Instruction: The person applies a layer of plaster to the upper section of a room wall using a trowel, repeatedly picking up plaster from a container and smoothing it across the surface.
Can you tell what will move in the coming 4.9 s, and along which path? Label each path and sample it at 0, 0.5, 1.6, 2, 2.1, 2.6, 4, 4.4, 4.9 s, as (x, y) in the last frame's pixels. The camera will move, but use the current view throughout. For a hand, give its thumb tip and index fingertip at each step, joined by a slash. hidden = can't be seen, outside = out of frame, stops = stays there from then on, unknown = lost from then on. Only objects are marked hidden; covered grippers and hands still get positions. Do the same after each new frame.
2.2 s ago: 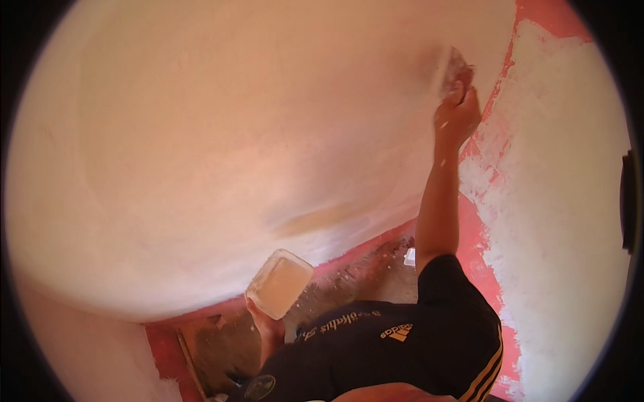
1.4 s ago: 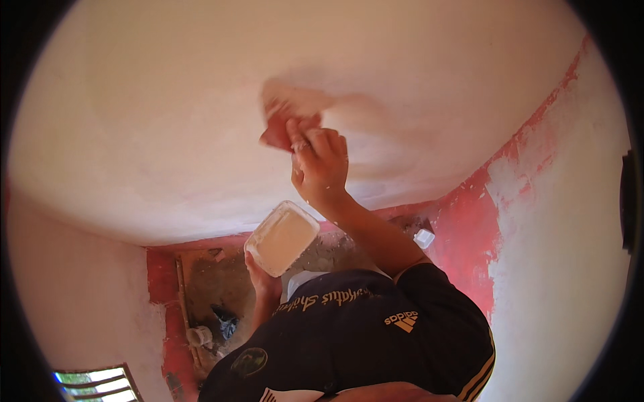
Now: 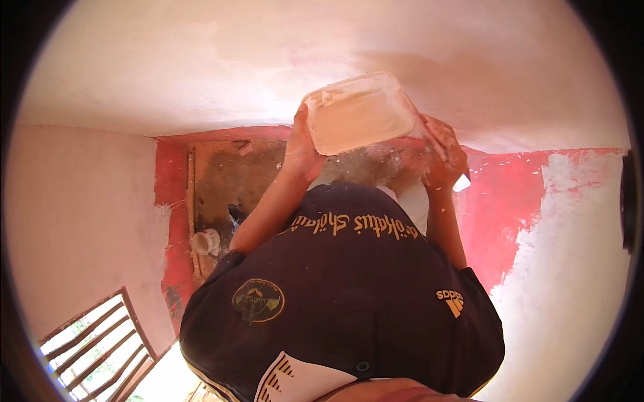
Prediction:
plastic container of plaster: (357, 114) (345, 114) (405, 146) (455, 183) (477, 198) (503, 220) (525, 206) (538, 204) (507, 177)
red plaster trowel: (418, 119) (418, 115) (419, 132) (470, 176) (491, 193) (521, 230) (563, 205) (566, 208) (542, 179)
left hand: (303, 104)/(327, 98) (285, 108)/(308, 96) (372, 111)/(384, 112) (438, 151)/(442, 146) (464, 168)/(464, 161) (498, 199)/(496, 190) (517, 202)/(512, 193) (529, 211)/(525, 198) (495, 178)/(485, 164)
right hand: (428, 135)/(428, 123) (424, 136)/(424, 126) (443, 136)/(426, 112) (486, 180)/(474, 160) (502, 195)/(492, 178) (531, 230)/(524, 215) (563, 220)/(566, 206) (568, 218)/(570, 209) (549, 196)/(551, 184)

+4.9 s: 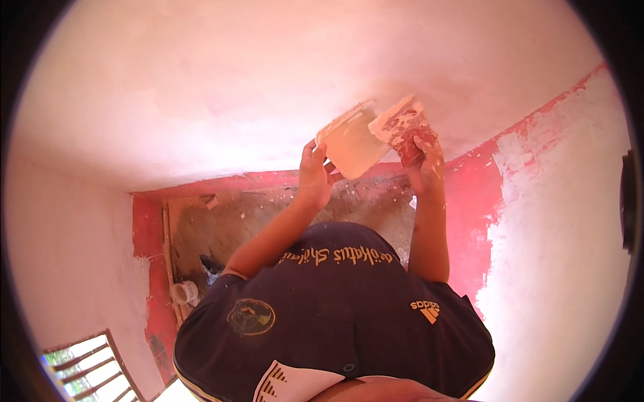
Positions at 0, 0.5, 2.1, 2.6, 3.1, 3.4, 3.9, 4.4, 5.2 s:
plastic container of plaster: (353, 140) (273, 135) (310, 124) (364, 127) (383, 134) (391, 135) (389, 138) (379, 131) (389, 136)
red plaster trowel: (402, 127) (396, 41) hidden hidden hidden hidden hidden hidden hidden
left hand: (326, 142)/(329, 139) (237, 142)/(249, 137) (272, 128)/(291, 130) (326, 129)/(339, 130) (354, 136)/(363, 136) (360, 142)/(367, 140) (359, 151)/(368, 145) (349, 145)/(357, 139) (362, 149)/(369, 143)
right hand: (421, 139)/(420, 127) (414, 57)/(411, 56) unknown

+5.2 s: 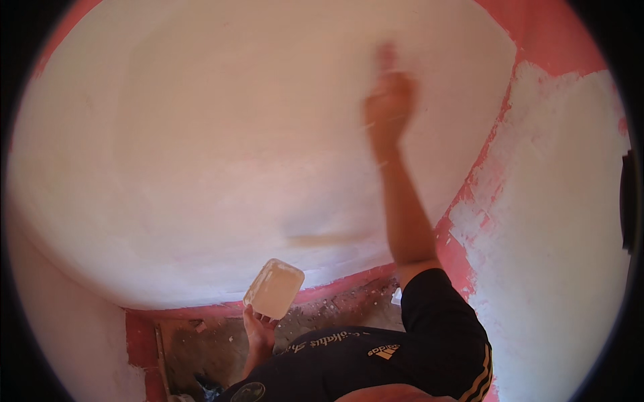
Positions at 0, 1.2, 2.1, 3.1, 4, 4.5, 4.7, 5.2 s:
plastic container of plaster: (274, 288) (289, 280) (245, 287) (218, 279) (207, 284) (209, 292) (219, 291) (215, 286)
red plaster trowel: (386, 57) (335, 121) (414, 97) (327, 148) (212, 193) (258, 183) (253, 186) (202, 183)
left hand: (247, 305)/(260, 296) (259, 298)/(272, 289) (217, 302)/(231, 295) (193, 288)/(204, 281) (185, 295)/(196, 288) (185, 302)/(198, 294) (192, 302)/(204, 295) (188, 296)/(200, 290)
right hand: (381, 87)/(388, 64) (347, 146)/(345, 127) (397, 115)/(409, 94) (323, 169)/(325, 169) (226, 212)/(227, 207) (262, 190)/(265, 183) (255, 196)/(256, 192) (221, 202)/(219, 195)

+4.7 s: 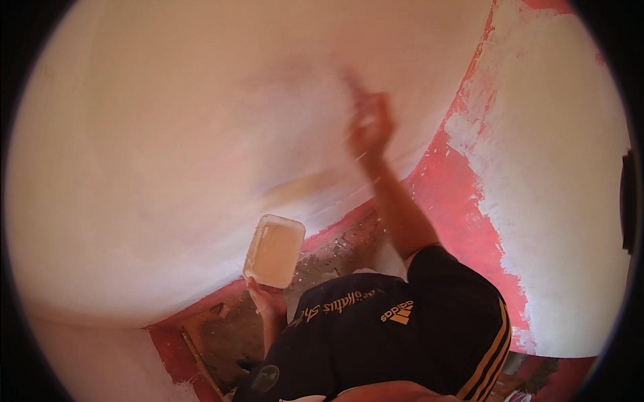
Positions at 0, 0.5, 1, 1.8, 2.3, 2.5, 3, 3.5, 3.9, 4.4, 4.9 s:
plastic container of plaster: (275, 251) (271, 246) (289, 249) (369, 173) (430, 151) (436, 157) (429, 148) (398, 177) (384, 188) (286, 257) (287, 271)
red plaster trowel: (355, 86) (280, 88) (275, 111) (448, 33) (465, 53) (503, 51) (450, 86) (433, 135) (397, 177) (285, 260) (288, 268)
left hand: (247, 279)/(255, 264) (242, 273)/(251, 258) (264, 276)/(269, 261) (359, 197)/(354, 187) (430, 165)/(421, 159) (438, 170)/(427, 164) (431, 160)/(421, 155) (373, 189)/(371, 180) (356, 186)/(358, 182) (250, 256)/(262, 249) (253, 267)/(264, 259)
right hand: (359, 98)/(358, 93) (315, 108)/(313, 100) (314, 125)/(307, 111) (458, 60)/(459, 55) (472, 65)/(474, 57) (498, 58)/(499, 54) (460, 98)/(459, 94) (446, 133)/(442, 125) (407, 171)/(396, 165) (296, 254)/(284, 247) (296, 263)/(287, 257)

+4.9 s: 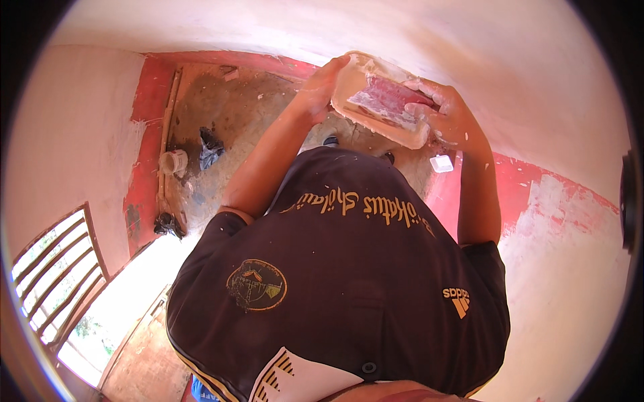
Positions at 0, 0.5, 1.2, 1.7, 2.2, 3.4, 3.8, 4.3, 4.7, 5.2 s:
plastic container of plaster: (378, 100) (390, 101) (404, 92) (431, 101) (481, 115) (457, 122) (449, 123) (415, 105) (397, 103) (428, 102)
red plaster trowel: (390, 100) (402, 93) (419, 80) (494, 98) (537, 134) hidden hidden hidden hidden hidden
left hand: (345, 56)/(362, 61) (371, 61)/(374, 62) (371, 55)/(367, 59) (392, 67)/(403, 68) (466, 75)/(465, 84) (428, 84)/(432, 91) (416, 89)/(421, 96) (371, 81)/(384, 91) (360, 83)/(375, 87) (381, 80)/(394, 83)
right hand: (411, 108)/(401, 89) (423, 101)/(412, 88) (438, 83)/(427, 69) (503, 120)/(500, 91) (542, 159)/(551, 137) unknown

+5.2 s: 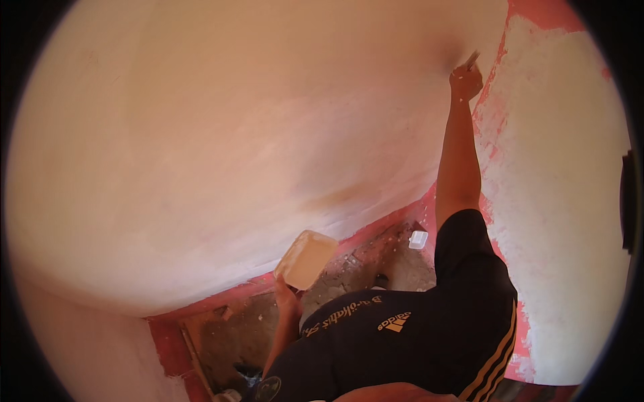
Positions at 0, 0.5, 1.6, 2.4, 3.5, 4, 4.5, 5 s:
plastic container of plaster: (306, 259) (290, 272) (313, 259) (316, 262) (315, 266) (320, 253) (304, 269) (307, 278)
red plaster trowel: (471, 60) (410, 78) (342, 158) (442, 140) (454, 88) (326, 119) (357, 69) (446, 48)
left hand: (277, 274)/(286, 267) (266, 285)/(273, 277) (290, 273)/(292, 264) (294, 277)/(295, 268) (292, 279)/(294, 271) (295, 270)/(298, 262) (284, 286)/(283, 276) (287, 297)/(286, 288)
right hand: (457, 55)/(462, 47) (406, 94)/(408, 82) (360, 173)/(357, 161) (431, 148)/(428, 146) (449, 96)/(447, 96) (348, 131)/(342, 129) (362, 87)/(359, 62) (445, 60)/(446, 51)

